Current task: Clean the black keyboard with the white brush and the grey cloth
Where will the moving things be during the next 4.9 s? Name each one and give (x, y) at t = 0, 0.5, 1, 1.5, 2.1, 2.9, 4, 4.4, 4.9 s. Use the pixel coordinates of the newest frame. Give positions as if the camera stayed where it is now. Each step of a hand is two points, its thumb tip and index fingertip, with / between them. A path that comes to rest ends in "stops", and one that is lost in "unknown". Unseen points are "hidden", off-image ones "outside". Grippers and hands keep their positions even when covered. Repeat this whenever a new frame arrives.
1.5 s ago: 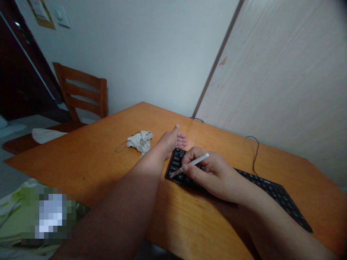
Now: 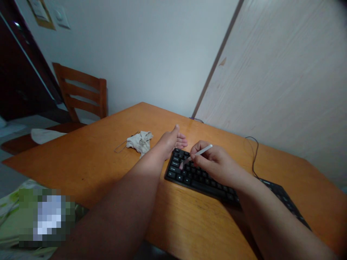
white-handled brush: (196, 155) (193, 149) (194, 159) (199, 170) (200, 152) (197, 154) (200, 161) (198, 155) (197, 150)
right hand: (193, 157)/(193, 160) (191, 150)/(190, 151) (191, 162)/(190, 165) (196, 174)/(197, 178) (197, 153)/(197, 155) (195, 156)/(194, 161) (199, 164)/(197, 166) (198, 157)/(195, 158) (195, 151)/(196, 155)

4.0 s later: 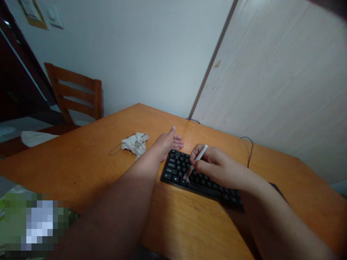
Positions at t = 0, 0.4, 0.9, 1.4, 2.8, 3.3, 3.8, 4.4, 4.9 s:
white-handled brush: (196, 162) (194, 156) (193, 151) (193, 148) (203, 162) (199, 151) (193, 149) (201, 147) (201, 147)
right hand: (194, 165)/(192, 167) (193, 158)/(191, 159) (191, 152)/(191, 156) (191, 150)/(191, 151) (199, 165)/(200, 170) (197, 153)/(196, 155) (191, 149)/(192, 153) (200, 148)/(199, 151) (200, 147)/(200, 151)

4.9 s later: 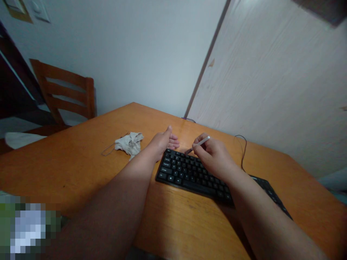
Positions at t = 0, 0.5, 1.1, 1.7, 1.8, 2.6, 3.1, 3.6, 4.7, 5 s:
white-handled brush: (196, 146) (197, 156) (202, 163) (193, 152) (194, 157) (203, 151) (202, 158) (203, 164) (198, 156) (197, 156)
right hand: (195, 146)/(195, 150) (196, 157)/(196, 163) (199, 165)/(201, 175) (191, 155)/(191, 157) (192, 160)/(192, 164) (200, 150)/(200, 154) (199, 160)/(202, 165) (202, 166)/(204, 171) (195, 158)/(197, 164) (193, 158)/(194, 162)

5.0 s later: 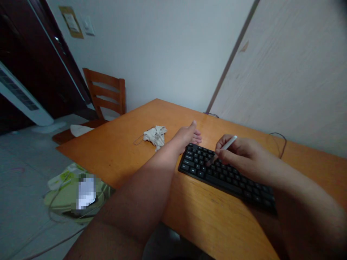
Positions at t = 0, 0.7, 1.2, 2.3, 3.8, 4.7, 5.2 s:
white-handled brush: (222, 150) (229, 149) (239, 140) (229, 150) (234, 157) (238, 159) (251, 153)
left hand: (195, 120)/(200, 135) (196, 120)/(200, 136) (196, 120)/(200, 136) (198, 122)/(199, 136) (198, 123)/(199, 136) (200, 122)/(200, 136) (220, 146)/(211, 148)
right hand: (218, 152)/(218, 157) (222, 148)/(224, 153) (233, 139)/(232, 143) (227, 149)/(225, 154) (233, 157)/(231, 163) (234, 159)/(233, 165) (246, 152)/(243, 159)

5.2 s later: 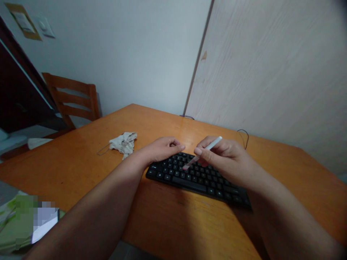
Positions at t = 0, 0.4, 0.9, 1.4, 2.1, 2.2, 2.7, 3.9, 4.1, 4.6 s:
white-handled brush: (202, 153) (208, 152) (196, 164) (186, 167) (190, 166) (186, 168) (188, 169) (209, 169) (212, 170) (210, 165)
left hand: (186, 148)/(181, 151) (186, 164)/(184, 155) (186, 164)/(182, 156) (183, 157)/(183, 155) (181, 154)/(183, 155) (181, 154)/(183, 155) (181, 154)/(183, 155) (182, 157)/(182, 154) stops
right hand: (197, 152)/(198, 159) (206, 149)/(207, 154) (195, 164)/(192, 167) (185, 169)/(181, 168) (188, 168)/(185, 165) (183, 171)/(180, 167) (187, 170)/(184, 171) (206, 169)/(205, 171) (209, 171)/(208, 174) (208, 163)/(208, 166)

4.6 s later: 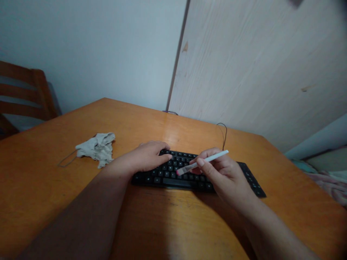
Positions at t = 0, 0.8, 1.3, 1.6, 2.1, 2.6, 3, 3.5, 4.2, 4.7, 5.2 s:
white-handled brush: (202, 162) (195, 168) (205, 166) (211, 167) (222, 165) (211, 167) (212, 166) (220, 166) (213, 165) (215, 163) (225, 161)
left hand: (171, 157)/(170, 152) (173, 159)/(170, 152) (180, 162)/(174, 153) (183, 168)/(176, 154) (184, 171)/(176, 153) stops
right hand: (200, 161)/(199, 163) (192, 168)/(191, 171) (203, 167)/(202, 169) (208, 166)/(206, 169) (219, 162)/(220, 169) (209, 167)/(207, 171) (210, 166)/(208, 171) (217, 165)/(217, 169) (211, 164)/(209, 168) (213, 162)/(212, 166) (222, 159)/(222, 164)

